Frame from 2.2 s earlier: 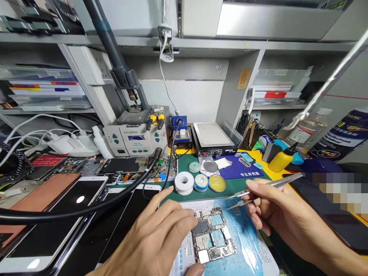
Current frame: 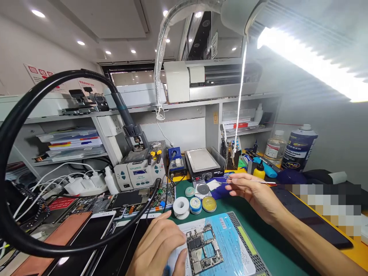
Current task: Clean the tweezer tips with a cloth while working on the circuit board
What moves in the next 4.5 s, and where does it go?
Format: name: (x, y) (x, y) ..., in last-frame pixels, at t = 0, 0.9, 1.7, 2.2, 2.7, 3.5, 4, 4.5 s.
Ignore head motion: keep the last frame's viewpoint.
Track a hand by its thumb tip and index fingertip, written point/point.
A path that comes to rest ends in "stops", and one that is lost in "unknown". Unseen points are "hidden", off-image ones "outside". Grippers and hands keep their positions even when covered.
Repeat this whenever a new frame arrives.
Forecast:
metal tweezers: (247, 181) (261, 177) (264, 177) (261, 177) (262, 177) (260, 180) stops
round silver tin lid: (203, 189) hidden (220, 192) stops
white plastic spool: (181, 207) (181, 207) (181, 207) (181, 207) (181, 207) (181, 207) (181, 214) (174, 214)
left hand: (177, 246)/(187, 245) (210, 190)/(204, 184) (219, 188)/(212, 183) (198, 194)/(194, 188) (192, 189)/(188, 183) (189, 201)/(184, 193) (179, 219)/(177, 209) (196, 211)/(191, 198)
right hand: (231, 175)/(228, 174) (247, 166)/(244, 164) (250, 165)/(247, 162) (247, 166)/(244, 164) (246, 166)/(243, 164) (242, 169)/(240, 167) stops

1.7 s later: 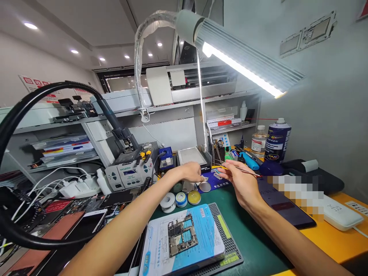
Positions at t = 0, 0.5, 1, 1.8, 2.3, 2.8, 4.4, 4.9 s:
metal tweezers: (240, 169) (237, 169) (237, 169) (236, 172) (236, 171) (235, 172) (221, 193) (219, 195)
white plastic spool: (168, 202) (168, 202) (168, 202) (168, 202) (167, 208) (158, 208) stops
small blue and white tin: (181, 199) (181, 199) (181, 199) (181, 199) (181, 199) (182, 200) (171, 196) (171, 196)
left hand: (203, 182)/(198, 179) (184, 190)/(182, 184) (179, 185)/(176, 180) (172, 196)/(169, 189) (163, 212)/(162, 203) (179, 204)/(176, 193) (135, 199)/(136, 205) (104, 194)/(138, 193)
right hand: (227, 159)/(226, 157) (224, 160)/(223, 158) (223, 160)/(223, 159) (220, 163)/(219, 162) (220, 163)/(219, 162) (219, 164)/(219, 162) (205, 197)/(204, 188) (208, 197)/(207, 192)

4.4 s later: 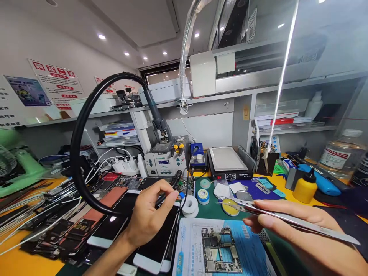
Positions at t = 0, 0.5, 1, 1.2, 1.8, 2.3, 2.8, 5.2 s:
metal tweezers: (290, 221) (279, 219) (286, 204) (295, 197) (303, 191) (303, 192) (303, 191) (264, 227)
white cleaning cloth: (223, 191) (223, 191) (223, 191) (223, 191) (225, 191) (224, 190) (220, 170) (209, 253)
left hand: (174, 193)/(173, 199) (147, 181)/(177, 188) (154, 195)/(180, 194) (177, 215)/(189, 207) (229, 193)/(226, 185) (229, 189)/(225, 182) (223, 160)/(220, 163) (214, 228)/(205, 248)
right hand: (261, 217)/(255, 203) (261, 217)/(256, 208) (260, 196)/(259, 190) (265, 184)/(261, 179) (275, 176)/(269, 174) (275, 176)/(269, 174) (281, 175)/(274, 173) (242, 220)/(236, 204)

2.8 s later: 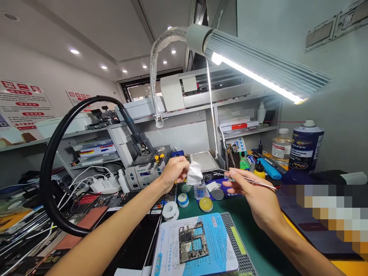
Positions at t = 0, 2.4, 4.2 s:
metal tweezers: (246, 179) (215, 211) (227, 190)
white cleaning cloth: (194, 173) (175, 244) (169, 216)
left hand: (194, 164)/(193, 167) (181, 222)/(175, 240) (159, 221)/(161, 231)
right hand: (232, 170)/(230, 169) (200, 209)/(201, 199) (218, 190)/(221, 186)

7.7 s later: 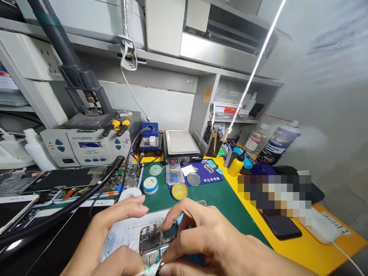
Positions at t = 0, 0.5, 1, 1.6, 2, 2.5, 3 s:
metal tweezers: (163, 263) (160, 244) (176, 223) (178, 199) (182, 199) (177, 213) (183, 207)
white cleaning cloth: hidden hidden hidden (120, 222) (131, 259) (148, 275) (148, 261)
right hand: outside/(162, 271) outside/(163, 264) (180, 235)/(176, 239) (180, 207)/(185, 215) (177, 215)/(182, 210) (163, 236)/(172, 216) (174, 203)/(176, 211)

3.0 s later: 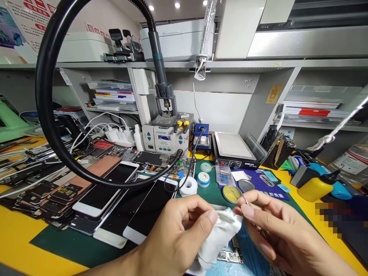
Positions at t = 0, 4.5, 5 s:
white cleaning cloth: (219, 236) (217, 230) (218, 227)
left hand: (221, 212)/(217, 228) (206, 214)/(214, 211) (209, 214)/(208, 203)

